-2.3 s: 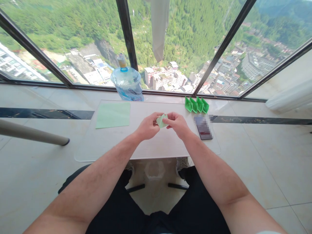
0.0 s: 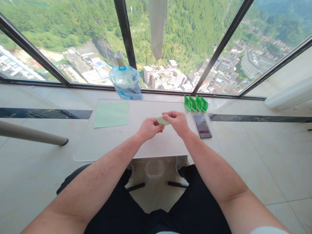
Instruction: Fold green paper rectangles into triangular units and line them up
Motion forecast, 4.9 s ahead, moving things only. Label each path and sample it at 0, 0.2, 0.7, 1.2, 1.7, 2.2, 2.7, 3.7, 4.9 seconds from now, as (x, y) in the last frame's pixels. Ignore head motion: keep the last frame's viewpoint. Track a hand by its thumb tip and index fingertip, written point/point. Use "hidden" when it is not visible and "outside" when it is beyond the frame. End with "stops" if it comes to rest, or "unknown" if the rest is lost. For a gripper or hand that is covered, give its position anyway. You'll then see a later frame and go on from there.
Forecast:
left hand: (165, 126)/(163, 128) (166, 126)/(164, 127) (166, 126)/(162, 129) (164, 118)/(158, 115) (160, 114)/(156, 112) (162, 117)/(160, 115) (161, 117)/(161, 114) (163, 121)/(160, 118) (162, 120)/(161, 121)
right hand: (163, 116)/(163, 116) (162, 116)/(165, 120) (163, 117)/(168, 122) (164, 118)/(165, 117) (162, 121)/(161, 119) (160, 120)/(163, 116) (160, 118)/(162, 117) (163, 120)/(163, 118) (160, 118)/(158, 118)

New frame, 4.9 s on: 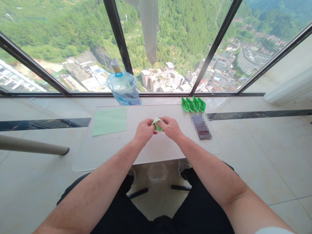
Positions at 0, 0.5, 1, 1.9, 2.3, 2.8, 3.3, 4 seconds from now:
light green folded paper unit: (157, 124) (158, 125) (158, 128) (157, 126) (157, 126) (151, 122) (148, 123) (151, 123)
left hand: (160, 124)/(159, 125) (157, 128)/(159, 126) (156, 127)/(157, 127) (153, 124)/(154, 127) (155, 130)/(157, 128) (154, 126)/(154, 126) (154, 120)/(153, 116) (151, 117)/(150, 117)
right hand: (157, 122)/(156, 122) (160, 125)/(158, 125) (159, 125)/(160, 126) (159, 126)/(154, 124) (160, 126)/(159, 127) (157, 127)/(153, 124) (153, 128)/(150, 125) (156, 124)/(157, 124)

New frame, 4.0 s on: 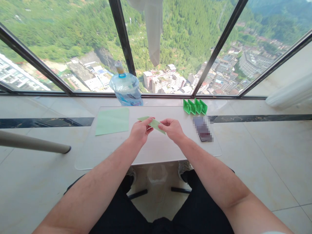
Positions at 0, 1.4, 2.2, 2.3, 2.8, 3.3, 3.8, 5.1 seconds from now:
light green folded paper unit: (153, 124) (155, 122) (158, 127) (158, 127) (157, 126) (157, 128) (156, 127) (158, 115)
left hand: (154, 118)/(152, 118) (158, 123)/(155, 121) (158, 127)/(158, 128) (157, 127)/(158, 128) (156, 125)/(156, 127) (152, 127)/(151, 129) (150, 124)/(150, 125) (151, 113)/(149, 114)
right hand: (158, 125)/(159, 125) (160, 124)/(163, 128) (159, 128)/(160, 130) (158, 129)/(159, 131) (158, 126)/(159, 130) (161, 127)/(162, 130) (165, 126)/(165, 129) (166, 124)/(165, 126)

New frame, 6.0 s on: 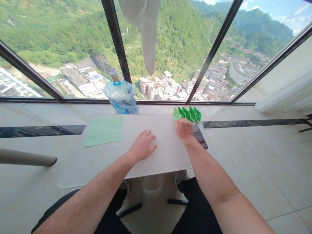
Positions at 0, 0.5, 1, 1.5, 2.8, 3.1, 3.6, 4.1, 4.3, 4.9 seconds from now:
left hand: (155, 145)/(155, 138) (155, 146)/(155, 137) (155, 146)/(155, 138) (155, 147)/(155, 138) (155, 147)/(155, 138) (155, 147)/(155, 138) (155, 148)/(155, 138) (121, 137)/(119, 129) (109, 139)/(105, 131) (108, 142)/(103, 133)
right hand: (179, 122)/(179, 125) (180, 122)/(180, 124) (178, 122)/(179, 124) (180, 121)/(180, 124) (176, 122)/(177, 122) (176, 121)/(178, 122) (174, 119)/(175, 120) (133, 134)/(130, 135) (124, 134)/(124, 132) (117, 129)/(118, 129)

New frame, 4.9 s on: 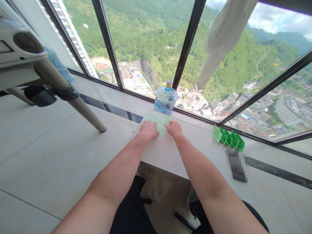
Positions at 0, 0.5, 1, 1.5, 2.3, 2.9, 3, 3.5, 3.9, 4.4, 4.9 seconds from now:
light green paper sheet: (158, 124) (159, 123) (190, 138) (198, 135) (202, 135) (200, 137) (200, 137) (199, 137) (199, 137) (199, 137) (198, 150)
left hand: (158, 133)/(156, 125) (158, 129)/(154, 120) (180, 135)/(176, 134) (190, 138)/(184, 136) (196, 134)/(189, 134) (193, 135)/(186, 128) (194, 135)/(187, 130) (192, 132)/(187, 133) (193, 132)/(187, 133) (192, 132)/(187, 134) (196, 139)/(190, 139)
right hand: (167, 125)/(167, 126) (168, 124)/(167, 125) (200, 142)/(202, 143) (212, 147)/(211, 136) (210, 142)/(211, 145) (212, 140)/(212, 143) (211, 140)/(212, 143) (210, 140)/(211, 143) (210, 140)/(210, 143) (210, 140)/(210, 143) (208, 140)/(204, 140)

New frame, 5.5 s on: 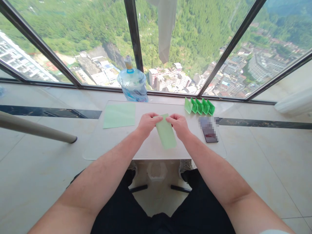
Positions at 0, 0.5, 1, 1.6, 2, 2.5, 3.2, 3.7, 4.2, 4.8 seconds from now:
light green paper sheet: (166, 131) (163, 132) (161, 131) (160, 130) (162, 125) (164, 121) (165, 119) (163, 123) (158, 122) (163, 128)
left hand: (164, 118)/(160, 119) (162, 115)/(159, 118) (159, 115)/(157, 117) (164, 117)/(160, 120) (163, 119)/(159, 121) (160, 120)/(156, 123) (158, 116)/(157, 118) (163, 119)/(161, 123) (153, 117)/(154, 120) (162, 120)/(160, 124)
right hand: (165, 118)/(169, 121) (168, 116)/(170, 120) (167, 117)/(169, 120) (167, 116)/(169, 119) (171, 113)/(172, 117) (176, 111)/(176, 114) (176, 110)/(175, 114) (165, 119)/(165, 122) (177, 113)/(175, 116) (165, 120)/(165, 122)

